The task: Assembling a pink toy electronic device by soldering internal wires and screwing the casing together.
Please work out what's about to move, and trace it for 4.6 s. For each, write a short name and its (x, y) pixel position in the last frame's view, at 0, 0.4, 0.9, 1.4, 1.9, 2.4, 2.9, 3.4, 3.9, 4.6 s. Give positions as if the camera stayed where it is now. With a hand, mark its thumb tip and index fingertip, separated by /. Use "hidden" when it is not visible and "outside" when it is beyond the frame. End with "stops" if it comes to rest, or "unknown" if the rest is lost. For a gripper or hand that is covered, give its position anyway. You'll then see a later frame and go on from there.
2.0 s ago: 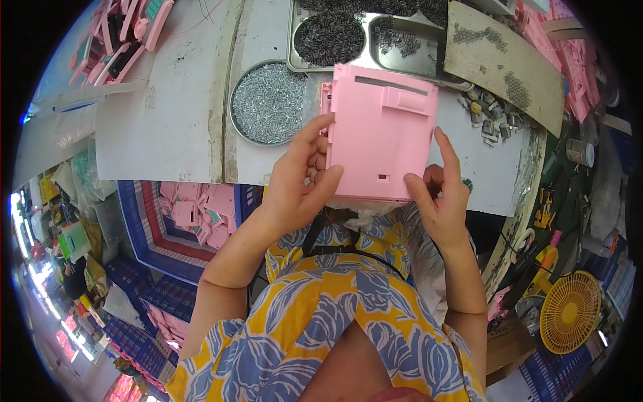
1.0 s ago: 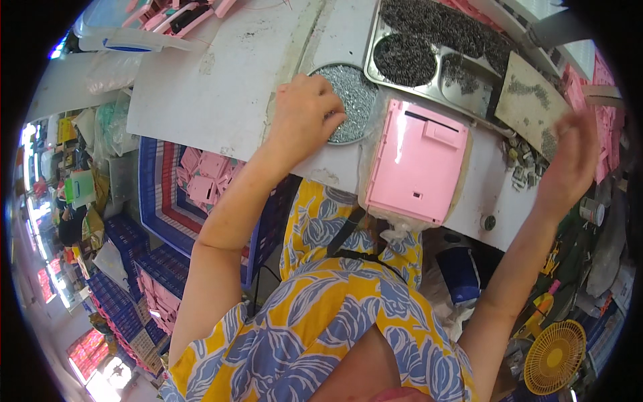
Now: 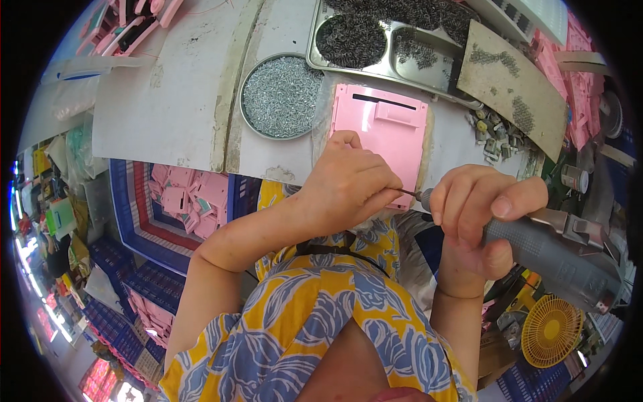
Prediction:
gray electric screwdriver: (535, 249) (515, 264) (530, 262) (524, 262) (517, 196) (549, 232) (552, 243) (552, 247) (561, 167) (557, 126)
left hand: (392, 191)/(395, 189) (398, 201)/(386, 193) (399, 212)/(404, 203) (398, 201)/(397, 191) (282, 84)/(273, 88) (387, 172)/(389, 167) (397, 187)/(396, 183) (394, 183)/(397, 180) (381, 153)/(374, 151) (378, 164)/(376, 154)
right hand: (496, 267)/(507, 203) (463, 262)/(477, 225) (494, 279)/(505, 230) (484, 270)/(497, 224) (452, 172)/(466, 157) (526, 254)/(531, 191) (528, 266)/(537, 212) (519, 273)/(530, 207) (511, 129)/(521, 110) (516, 107)/(516, 77)

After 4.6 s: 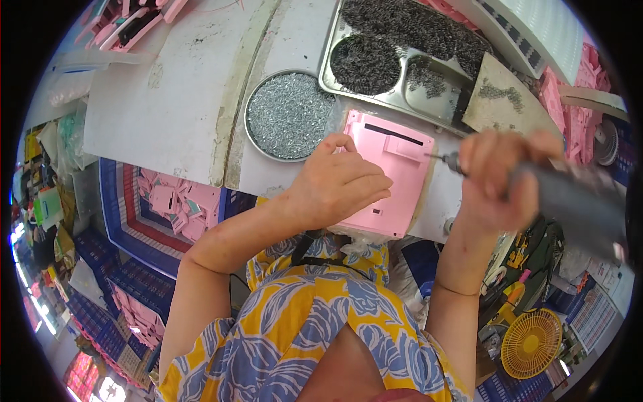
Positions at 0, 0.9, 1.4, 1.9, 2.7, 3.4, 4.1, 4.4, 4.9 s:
gray electric screwdriver: (558, 196) (494, 237) (478, 106) (468, 132) (427, 180) (458, 152) (438, 267) (404, 297) (542, 291)
left hand: (381, 194)/(381, 186) (362, 195)/(360, 185) (324, 149)/(300, 153) (347, 154)/(340, 147) (305, 117)/(297, 117) (338, 158)/(338, 152) (338, 184)/(345, 179) (330, 194)/(347, 185) (429, 143)/(434, 134)
right hand: (526, 180)/(532, 148) (446, 256)/(452, 196) (402, 88)/(425, 74) (404, 116)/(411, 80) (320, 167)/(351, 153) (367, 134)/(385, 112) (383, 253)/(402, 198) (333, 278)/(356, 249) (506, 317)/(524, 248)

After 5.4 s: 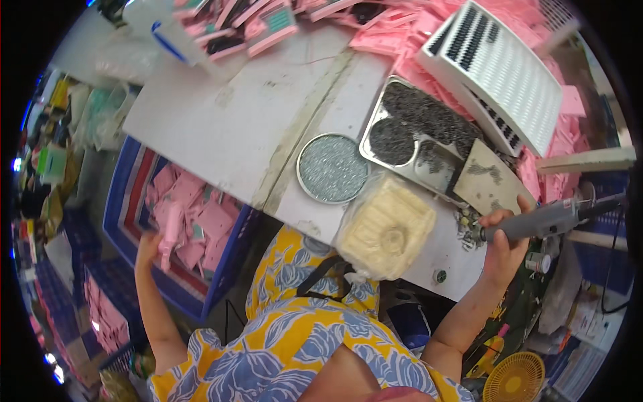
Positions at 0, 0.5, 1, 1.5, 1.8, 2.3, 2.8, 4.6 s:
gray electric screwdriver: (535, 222) (532, 180) (533, 168) stops
open pink toy casing with circuit board: hidden hidden outside (410, 218) (395, 221) (394, 229) stops
left hand: (161, 236)/(160, 235) (279, 81)/(269, 79) outside (359, 273)/(355, 273) (360, 267)/(371, 256) (367, 269)/(375, 263) (397, 261)/(411, 248) (353, 270)/(354, 259)
right hand: (497, 232)/(520, 195) (527, 206)/(523, 164) (506, 244)/(537, 232) (430, 238)/(419, 217) (422, 227)/(428, 237) (419, 231)/(425, 229) (430, 278)/(427, 271) (516, 98)/(518, 94)

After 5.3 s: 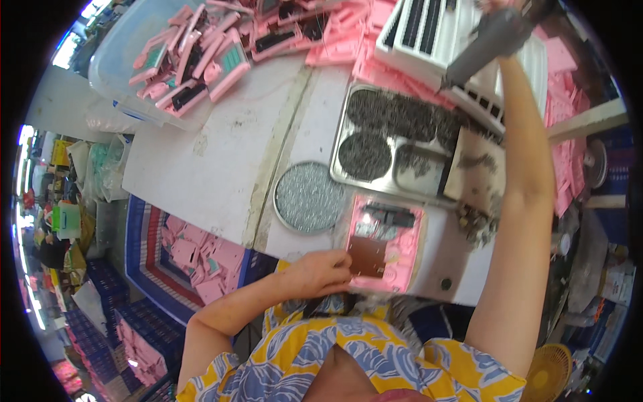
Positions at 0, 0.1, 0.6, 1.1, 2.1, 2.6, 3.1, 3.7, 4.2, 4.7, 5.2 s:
small silver motor: hidden hidden hidden hidden (462, 254) (458, 260) (456, 265) (458, 267) (459, 269) (459, 271) (461, 276)
left hand: (346, 291)/(343, 281) (341, 291)/(338, 281) (341, 290)/(341, 281) (339, 290)/(339, 281) (463, 218)/(462, 215) (457, 221)/(456, 217) (456, 229)/(456, 224) (451, 220)/(453, 216) (455, 224)/(455, 220) (459, 214)/(454, 212) (464, 218)/(460, 213)
right hand: (485, 4)/(488, 1) (514, 32)/(516, 28) (391, 278)/(394, 272) (391, 284)/(394, 274) (457, 263)/(470, 258) (459, 269)/(466, 265) (461, 273)/(463, 272) (463, 275)/(464, 274) (464, 276)/(466, 276) (464, 279)/(466, 278) (462, 285)/(465, 273)

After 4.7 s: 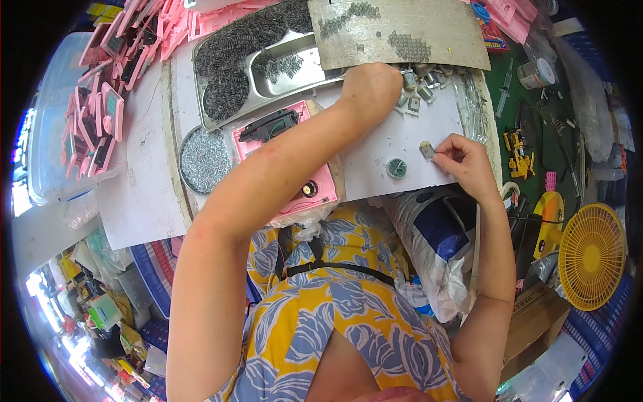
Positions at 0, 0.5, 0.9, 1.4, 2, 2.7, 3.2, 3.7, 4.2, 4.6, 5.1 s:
small silver motor: (427, 151) (431, 156) (404, 164) (398, 168) (330, 201) (322, 207) (314, 215) (309, 221) (306, 217) (305, 217) (357, 138)
left hand: (387, 85)/(382, 87) (390, 85)/(384, 83) (312, 200)/(310, 199) (301, 221)/(301, 219) (312, 223)/(315, 218) (312, 224)/(310, 213) (298, 221)/(293, 207) (296, 223)/(290, 219) (294, 219)/(287, 216) (294, 218)/(286, 215) (302, 146)/(292, 142)
right hand: (437, 158)/(440, 156) (437, 166)/(434, 150) (411, 178)/(403, 156) (397, 191)/(393, 159) (329, 220)/(323, 180) (318, 225)/(319, 187) (316, 227)/(312, 209) (316, 230)/(306, 217) (320, 224)/(302, 214) (321, 222)/(300, 212) (358, 149)/(350, 130)

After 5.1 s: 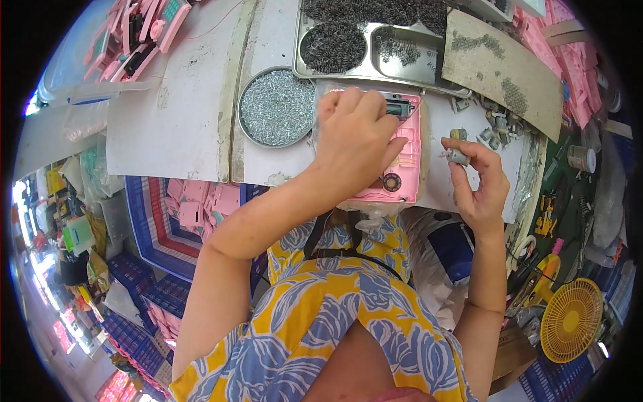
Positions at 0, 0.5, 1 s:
small silver motor: (457, 157) (413, 141) (406, 135)
left hand: (397, 138)/(390, 130) (359, 140)/(355, 136) (360, 148)/(355, 145)
right hand: (451, 166)/(457, 148) (418, 151)/(418, 132) (410, 145)/(411, 123)

